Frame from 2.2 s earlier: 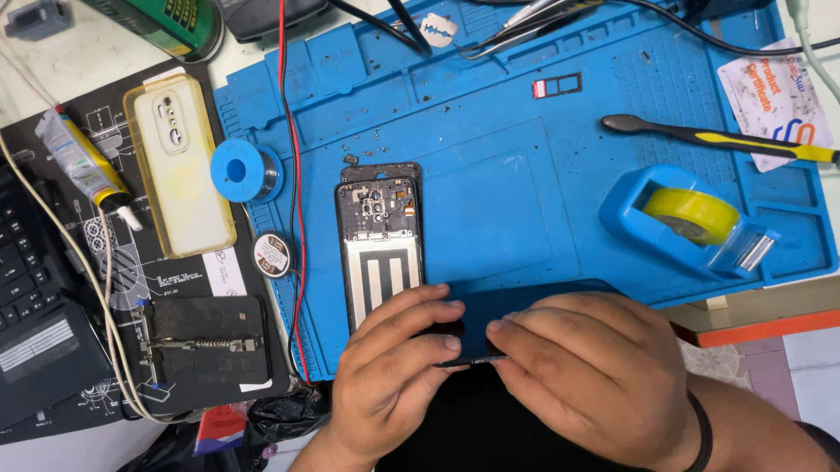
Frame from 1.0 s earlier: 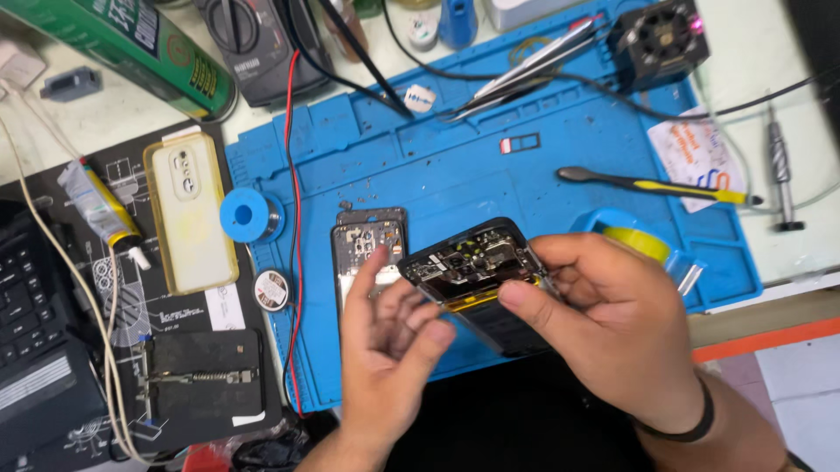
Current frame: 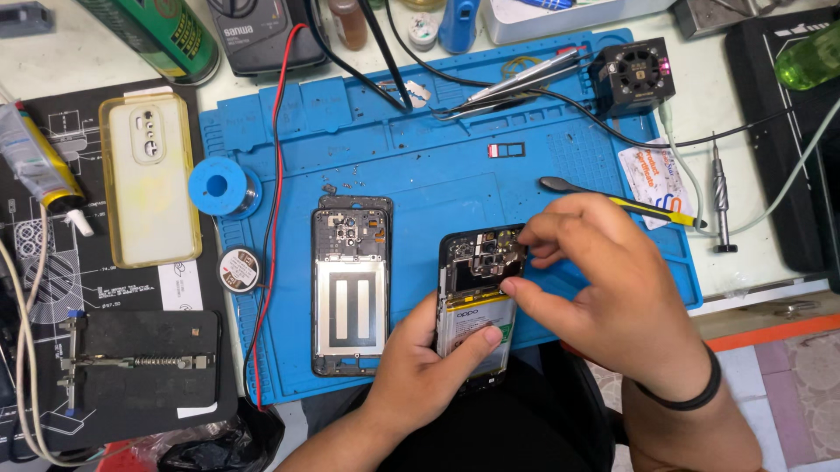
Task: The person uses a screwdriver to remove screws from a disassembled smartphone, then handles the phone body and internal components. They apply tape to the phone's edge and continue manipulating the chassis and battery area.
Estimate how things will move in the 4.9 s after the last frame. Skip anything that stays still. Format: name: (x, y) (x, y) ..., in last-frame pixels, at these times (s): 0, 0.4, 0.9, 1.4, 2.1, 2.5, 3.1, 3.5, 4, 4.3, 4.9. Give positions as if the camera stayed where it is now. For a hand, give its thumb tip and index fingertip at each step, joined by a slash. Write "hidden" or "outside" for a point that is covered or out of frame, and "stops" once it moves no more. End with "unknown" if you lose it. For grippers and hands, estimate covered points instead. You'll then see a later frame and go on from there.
opened phone body with battery: (478, 304) (477, 304) (478, 309) (496, 357) (481, 366) (478, 377) (463, 381) (468, 383) (422, 360) (429, 372) (496, 425)
left hand: (493, 336)/(492, 294) (495, 331)/(491, 294) (490, 342)/(490, 298) (487, 379)/(496, 333) (419, 358)/(495, 318) (416, 365)/(485, 322) (410, 368)/(478, 332) (418, 363)/(481, 333) (371, 341)/(445, 331) (380, 357)/(442, 332) (436, 448)/(498, 364)
right hand: (508, 291)/(527, 239) (504, 292)/(533, 241) (537, 289)/(541, 258) (565, 388)/(588, 377) (557, 390)/(579, 371) (564, 358)/(570, 326) (505, 339)/(509, 288) (553, 329)/(537, 269) (624, 295)/(547, 260) (615, 303)/(574, 268) (662, 385)/(665, 321)

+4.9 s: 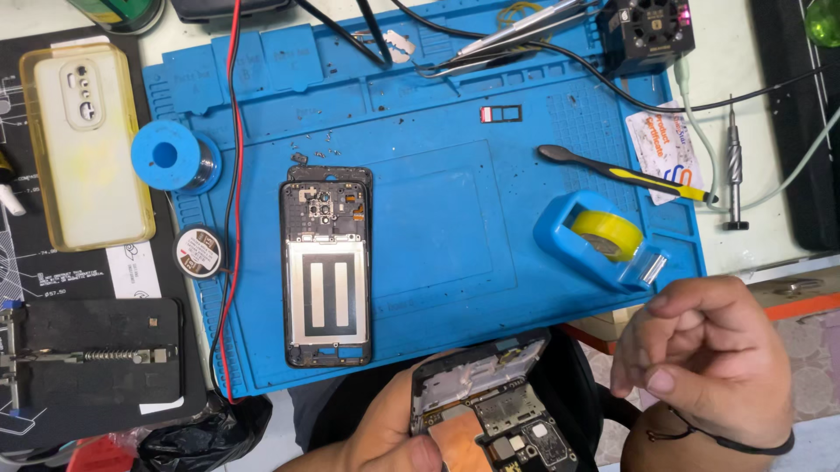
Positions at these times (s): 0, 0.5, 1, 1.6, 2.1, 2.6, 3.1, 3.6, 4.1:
opened phone body with battery: (486, 414) (493, 423) (490, 426) (481, 417) (457, 385) (462, 376) (458, 366) (463, 364) (470, 404)
left hand: (422, 441)/(488, 348) (431, 454)/(476, 368) (424, 452)/(493, 374) (412, 438)/(479, 364) (395, 382)/(447, 327) (403, 363)/(470, 321) (395, 351)/(487, 328) (415, 344)/(483, 324) (434, 374)/(470, 344)
right hand: (658, 369)/(664, 304) (594, 406)/(600, 370) (534, 432)/(536, 424) (597, 403)/(600, 390) (538, 382)/(518, 362) (538, 366)/(503, 335) (530, 364)/(538, 337) (501, 325)/(520, 280) (501, 345)/(510, 322)

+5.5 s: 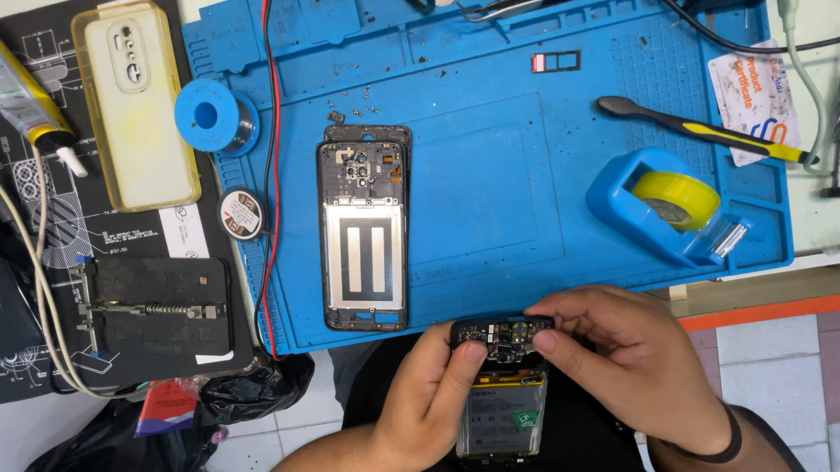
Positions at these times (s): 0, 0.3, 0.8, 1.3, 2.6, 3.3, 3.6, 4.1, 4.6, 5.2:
opened phone body with battery: (501, 388) (493, 382) (477, 357) (487, 346) (463, 326) (434, 342) (435, 346) (499, 299) (530, 266) (468, 258)
phone midframe with striped metal plate: (362, 236) (362, 236) (362, 236) (362, 236) (362, 236) (362, 236) (362, 236) (362, 236) (377, 240) (330, 259)
dark phone back cover with copper patch: (369, 134) (369, 134) (369, 134) (369, 134) (369, 134) (369, 134) (369, 134) (369, 134) (388, 150) (372, 207)
left hand: (473, 355)/(490, 330) (461, 341)/(479, 320) (438, 322)/(457, 297) (462, 323)/(467, 292) (458, 302)/(437, 262) (423, 362)/(422, 292) (429, 366)/(426, 291) (453, 342)/(393, 252) (421, 299)/(352, 239) (369, 317)/(313, 270)
right hand: (547, 341)/(536, 315) (532, 339)/(524, 300) (504, 325)/(505, 318) (511, 309)/(509, 301) (483, 363)/(501, 314) (465, 374)/(481, 382) (466, 380)/(479, 376) (538, 342)/(534, 276) (558, 290)/(545, 219) (505, 295)/(463, 205)

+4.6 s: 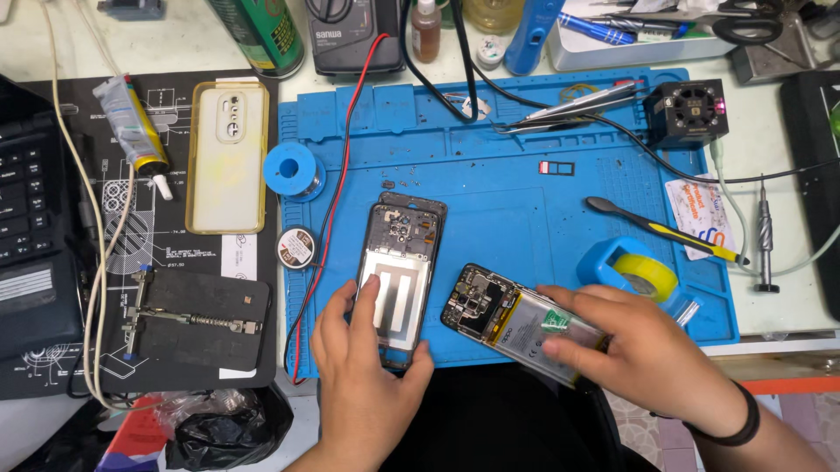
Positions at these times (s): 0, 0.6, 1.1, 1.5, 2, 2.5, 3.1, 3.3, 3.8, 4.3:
opened phone body with battery: (525, 325) (474, 308) (492, 304) stops
phone midframe with striped metal plate: (395, 285) (345, 299) (357, 298) (380, 299) (392, 301) (402, 300) (406, 307) (404, 311) (399, 316) (405, 319)
dark phone back cover with copper patch: (417, 210) (393, 256) (405, 263) (416, 252) stops
silver precision screwdriver: (765, 233) (765, 233) (765, 233) (633, 214) (468, 190) (449, 168) (539, 160) (556, 162) (567, 176) (552, 184)
left hand: (421, 349)/(369, 283) (365, 364)/(323, 310) (388, 368)/(343, 336) (416, 371)/(367, 336) (439, 375)/(387, 343) (453, 377)/(406, 343) (449, 386)/(407, 360) (443, 388)/(402, 368) (436, 393)/(392, 372) (438, 394)/(395, 374)
right hand: (546, 354)/(537, 289) (499, 353)/(471, 265) (762, 221)/(781, 215) (809, 251)/(831, 242) (495, 209)/(469, 186) (467, 189)/(458, 174) (546, 191)/(554, 170) (579, 191)/(576, 167) (597, 202)/(587, 178) (590, 176)/(604, 182)

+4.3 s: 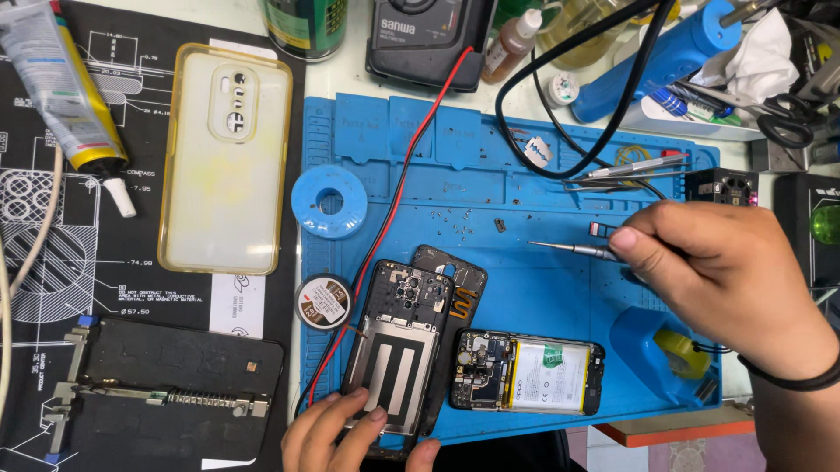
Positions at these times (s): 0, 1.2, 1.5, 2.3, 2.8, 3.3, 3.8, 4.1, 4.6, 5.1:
opened phone body with battery: (528, 372) (528, 372) (528, 372) (528, 372) (528, 372) (528, 372) (514, 369) (533, 374) (538, 376) (546, 375)
silver precision screwdriver: (601, 252) (610, 194) (577, 187) (605, 383) (577, 443) (643, 404) (584, 390) (597, 388) (603, 391) (611, 392)
left hand: (424, 438)/(376, 416) (411, 435)/(360, 411) (401, 434)/(349, 410) (506, 444)/(424, 371) (483, 467)/(453, 459) (481, 447)/(466, 365) (487, 444)/(436, 342) (504, 460)/(463, 360) (433, 427)/(473, 372) (439, 413)/(484, 377)
right hand: (622, 241)/(632, 248) (621, 215)/(629, 198) (582, 202)/(584, 188) (647, 385)/(631, 364) (612, 451)/(601, 428) (653, 421)/(653, 388) (602, 406)/(594, 383) (620, 408)/(615, 384) (624, 409)/(622, 386) (634, 407)/(629, 390)

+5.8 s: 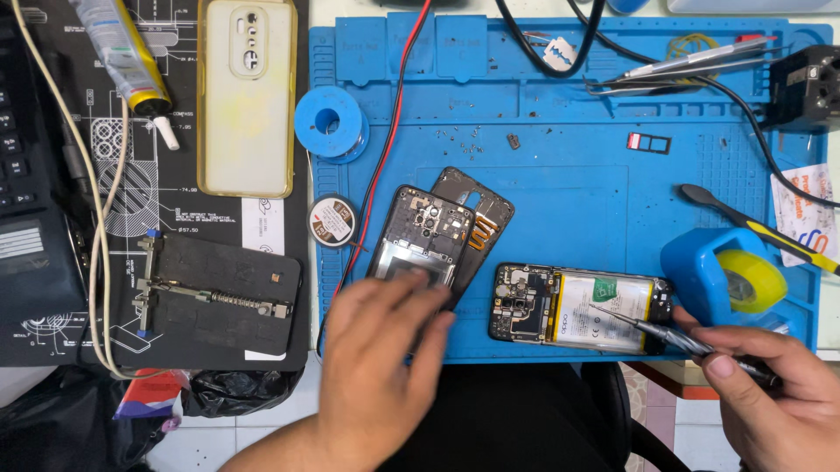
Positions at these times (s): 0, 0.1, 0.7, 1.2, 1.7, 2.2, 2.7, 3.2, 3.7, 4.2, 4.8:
phone midframe with striped metal plate: (411, 273) (412, 273) (400, 261) (394, 282) (414, 297) (394, 280) stops
silver precision screwdriver: (680, 341) (677, 340) (668, 338) (670, 331) (660, 321) (649, 302) (614, 339) (578, 356) (592, 330) (720, 210) (599, 159)
left hand: (448, 320)/(441, 283) (419, 315)/(388, 253) (385, 305)/(362, 236) (377, 311)/(379, 268) (385, 322)/(425, 243) (374, 321)/(343, 250) (477, 369)/(447, 291) (465, 376)/(447, 302) (472, 329)/(456, 278) (517, 178)/(527, 172) (361, 215)/(340, 208)
right hand: (714, 358)/(706, 339) (711, 357)/(704, 337) (701, 358)/(692, 336) (695, 349)/(693, 322) (686, 338)/(686, 315) (670, 317)/(671, 290) (651, 354)/(641, 326) (613, 373)/(601, 349) (628, 347)/(623, 318) (752, 228)/(752, 206) (615, 175)/(624, 149)

